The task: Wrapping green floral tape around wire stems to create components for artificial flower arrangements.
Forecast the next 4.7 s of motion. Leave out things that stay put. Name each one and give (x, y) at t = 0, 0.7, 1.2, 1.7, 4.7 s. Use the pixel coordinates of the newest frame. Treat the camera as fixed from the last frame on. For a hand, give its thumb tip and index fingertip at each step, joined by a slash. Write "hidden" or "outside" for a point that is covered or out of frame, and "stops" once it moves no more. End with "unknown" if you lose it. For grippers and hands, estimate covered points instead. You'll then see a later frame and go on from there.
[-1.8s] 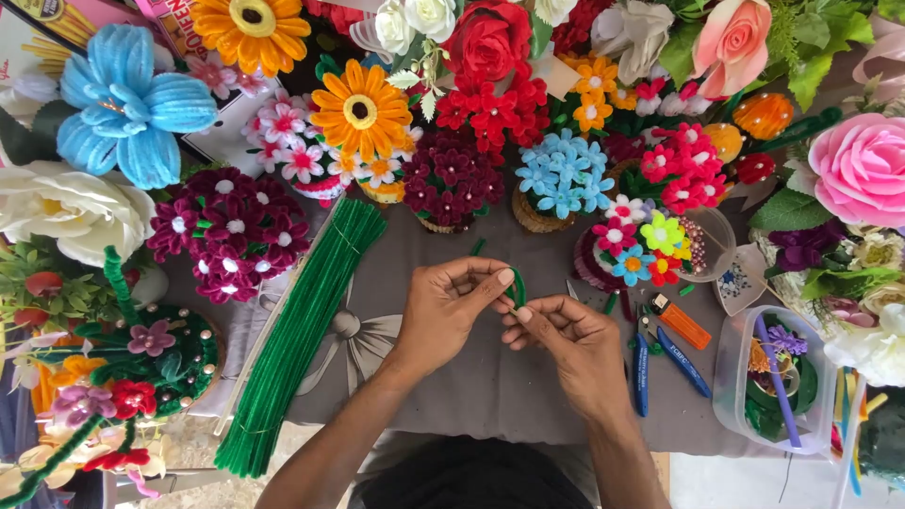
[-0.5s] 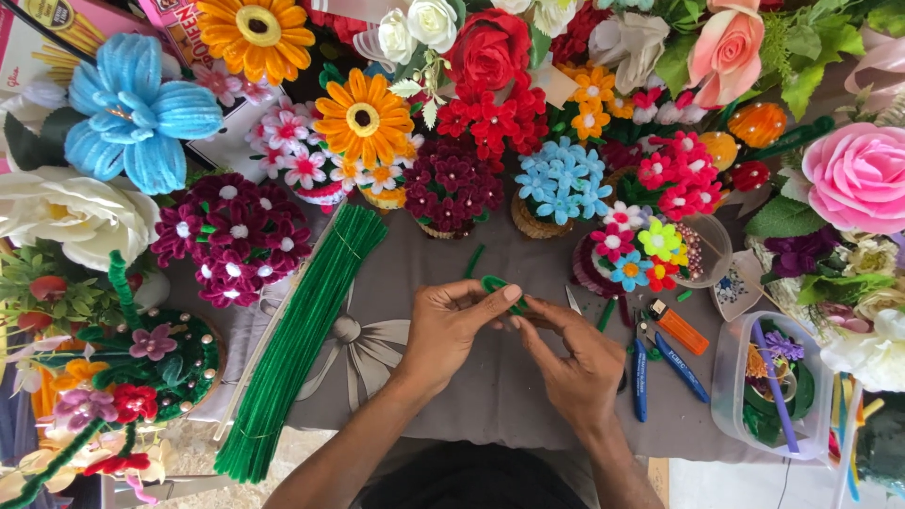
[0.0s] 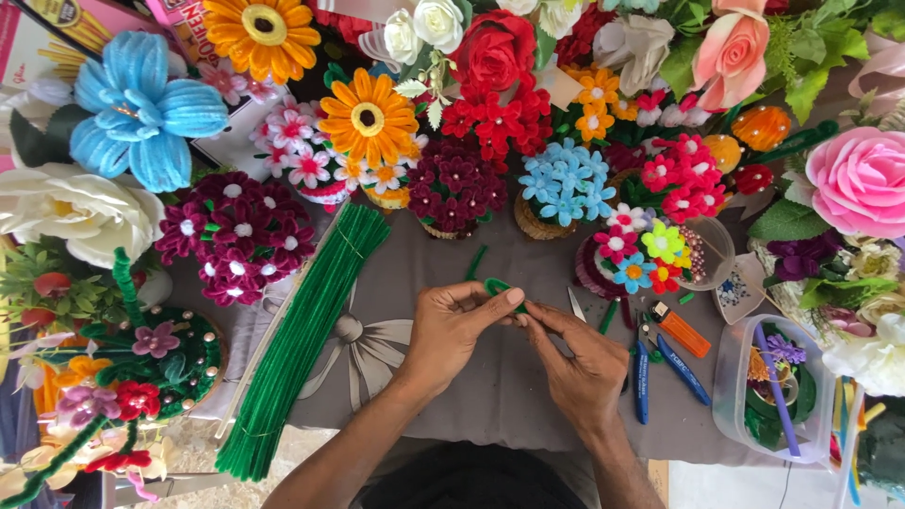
short green pipe cleaner: (505, 293) (508, 319) (521, 344) (514, 359) (511, 316)
left hand: (517, 295)/(519, 304) (525, 328)/(528, 320) (520, 351)/(527, 327) (507, 355)/(516, 341) outside
right hand: (525, 326)/(532, 306) (537, 345)/(531, 330) (534, 359)/(525, 359) (526, 371)/(518, 370) (598, 335)/(606, 351)

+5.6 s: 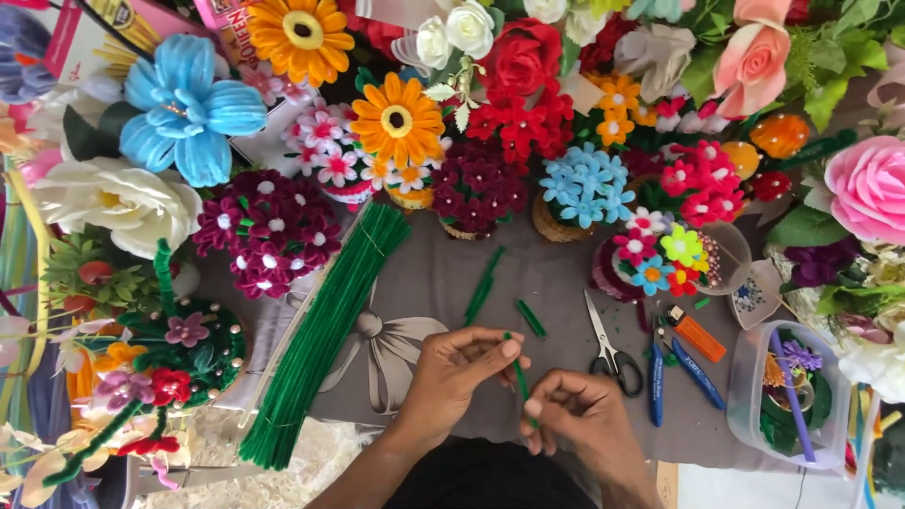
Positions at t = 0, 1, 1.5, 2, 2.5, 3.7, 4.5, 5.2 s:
short green pipe cleaner: (520, 379) (472, 380) (486, 359) (492, 368) (499, 364) (539, 370) (548, 352) (544, 349)
left hand: (515, 347)/(526, 342) (458, 339)/(473, 330) (469, 336)/(488, 328) (485, 347)/(498, 352) (502, 358)/(516, 359) (533, 380)/(544, 370) (540, 360)/(549, 355) (539, 360)/(546, 354)
right hand: (523, 399)/(529, 415) (487, 409)/(489, 420) (517, 375)/(512, 389) (522, 356)/(516, 359) (522, 354)/(514, 351) (541, 369)/(537, 369) (555, 357)/(545, 349) (552, 351)/(544, 354)

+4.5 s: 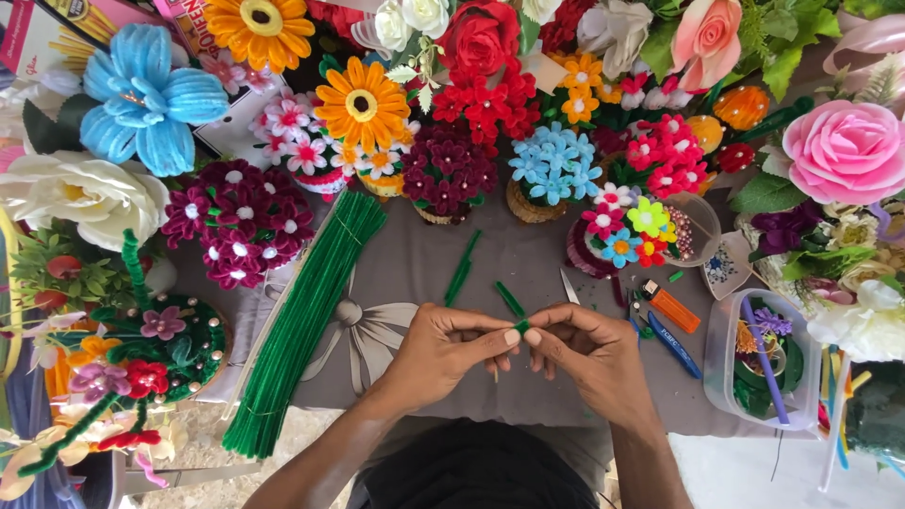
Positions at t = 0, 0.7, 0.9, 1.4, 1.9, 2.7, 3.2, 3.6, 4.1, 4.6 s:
short green pipe cleaner: (522, 328) (516, 326) (519, 327) (517, 330) (516, 353) (496, 354) (489, 345) (483, 316) (478, 308) (477, 309)
short green pipe cleaner: (455, 286) (455, 286) (455, 286) (455, 286) (455, 286) (455, 286) (455, 286) (455, 286) (450, 294) (479, 306)
left hand: (516, 337)/(526, 333) (515, 337)/(523, 332) (516, 337)/(526, 333) (510, 339)/(521, 337) (513, 357)/(523, 355) (501, 362)/(504, 371) (483, 361)/(489, 356) (454, 318)/(444, 307) (448, 310)/(443, 309) (467, 322)/(462, 319)
right hand: (531, 334)/(522, 327) (528, 328)/(521, 332) (529, 327)/(526, 332) (539, 336)/(526, 320) (530, 349)/(521, 350) (518, 343)/(511, 349) (510, 340)/(506, 345) (512, 320)/(507, 319) (505, 312)/(503, 292) (508, 300)/(505, 303)

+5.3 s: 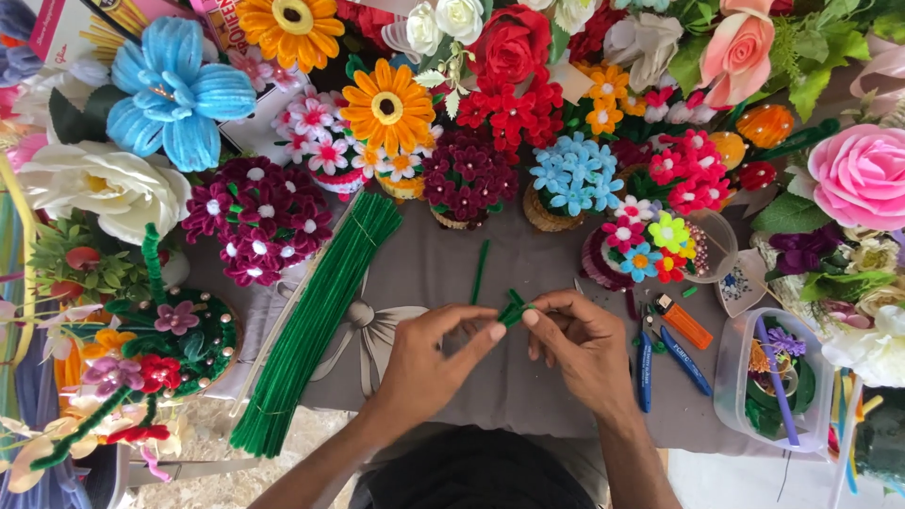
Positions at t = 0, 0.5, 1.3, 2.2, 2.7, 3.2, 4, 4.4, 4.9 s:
short green pipe cleaner: (509, 315) (513, 316) (513, 355) (501, 338) (497, 310) (494, 311) (478, 341) (475, 356) (494, 350)
left hand: (500, 333)/(499, 316) (505, 324)/(506, 327) (511, 358)/(515, 362) (507, 352)/(511, 330) (472, 305)/(488, 299) (472, 291)/(486, 289) (466, 304)/(479, 310) (479, 324)/(487, 330) (500, 340)/(510, 335)
right hand: (532, 317)/(525, 314) (529, 328)/(525, 318) (525, 348)/(521, 365) (552, 327)/(543, 325) (545, 333)/(538, 330) (538, 342)/(531, 344) (510, 372)/(507, 369) (513, 378)/(508, 375) (522, 342)/(513, 337)

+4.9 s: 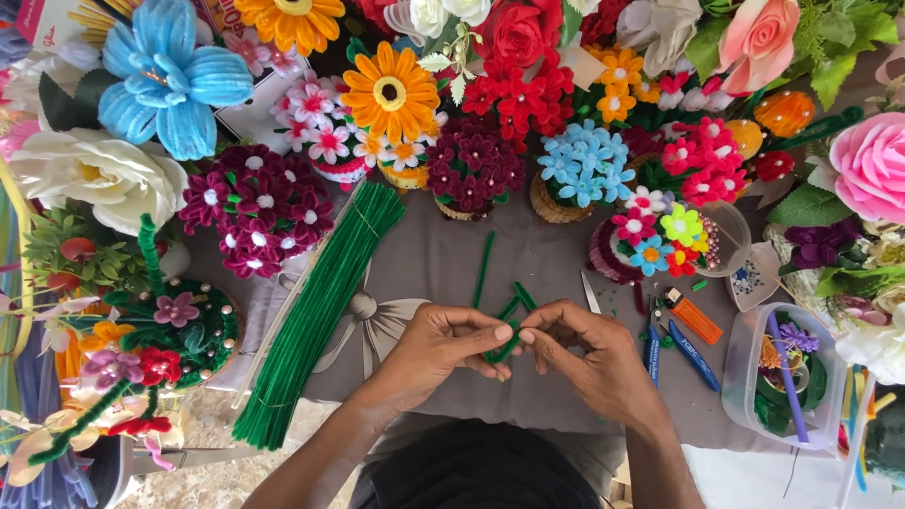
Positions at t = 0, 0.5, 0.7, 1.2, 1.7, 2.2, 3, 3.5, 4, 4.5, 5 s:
short green pipe cleaner: (501, 349) (505, 342) (513, 330) (515, 331) (517, 356) (515, 353) (518, 345) (507, 320) hidden hidden hidden
short green pipe cleaner: (482, 269) (482, 269) (482, 269) (482, 269) (482, 269) (482, 269) (482, 269) (485, 258) (506, 301) (504, 341) (516, 344)
left hand: (505, 336)/(516, 331) (510, 338)/(520, 333) (508, 338)/(517, 333) (512, 340)/(519, 338) (515, 360)/(522, 356) (521, 365)/(527, 353) (507, 363)/(510, 365) (494, 276)/(479, 274) (507, 305)/(500, 303) (529, 334)/(524, 295) (536, 329)/(541, 323)
right hand: (528, 338)/(519, 333) (528, 334)/(521, 332) (528, 333)/(521, 332) (526, 338)/(516, 323) (529, 355)/(521, 359) (530, 348)/(521, 356) (534, 340)/(523, 348) (532, 323)/(523, 308) (543, 303)/(544, 273) (546, 313)/(537, 305) (549, 323)/(543, 322)

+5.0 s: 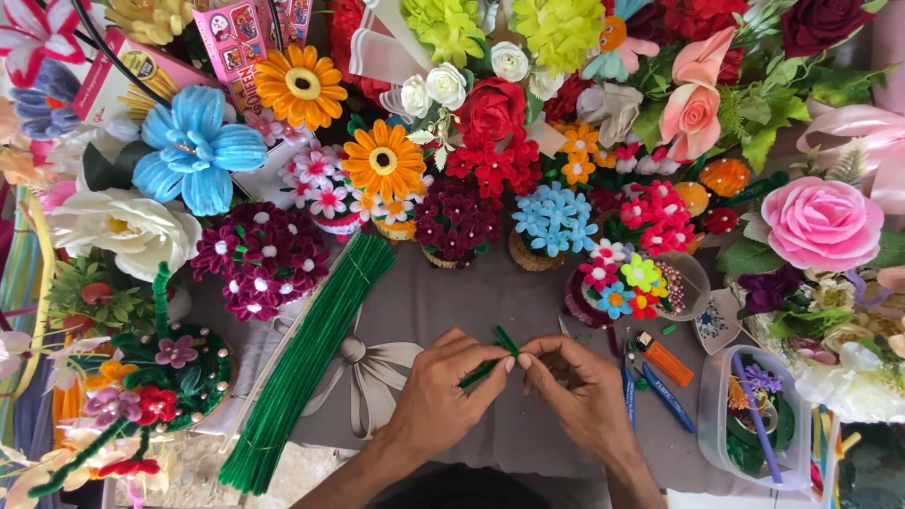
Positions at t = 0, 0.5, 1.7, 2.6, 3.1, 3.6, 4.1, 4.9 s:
short green pipe cleaner: (484, 370) (488, 377) (496, 345) (483, 365) (488, 362) (496, 354) (507, 345) (509, 347)
left hand: (509, 363)/(514, 359) (514, 378)/(521, 374) (478, 358)/(488, 334) (479, 336)/(487, 340) (489, 351)/(498, 352) (496, 357)/(508, 347) (502, 357)/(511, 348) (503, 352)/(507, 359)
right hand: (523, 359)/(518, 359) (529, 369)/(519, 377) (551, 347)/(543, 351) (519, 368)/(515, 362) (515, 356)/(508, 345) stops

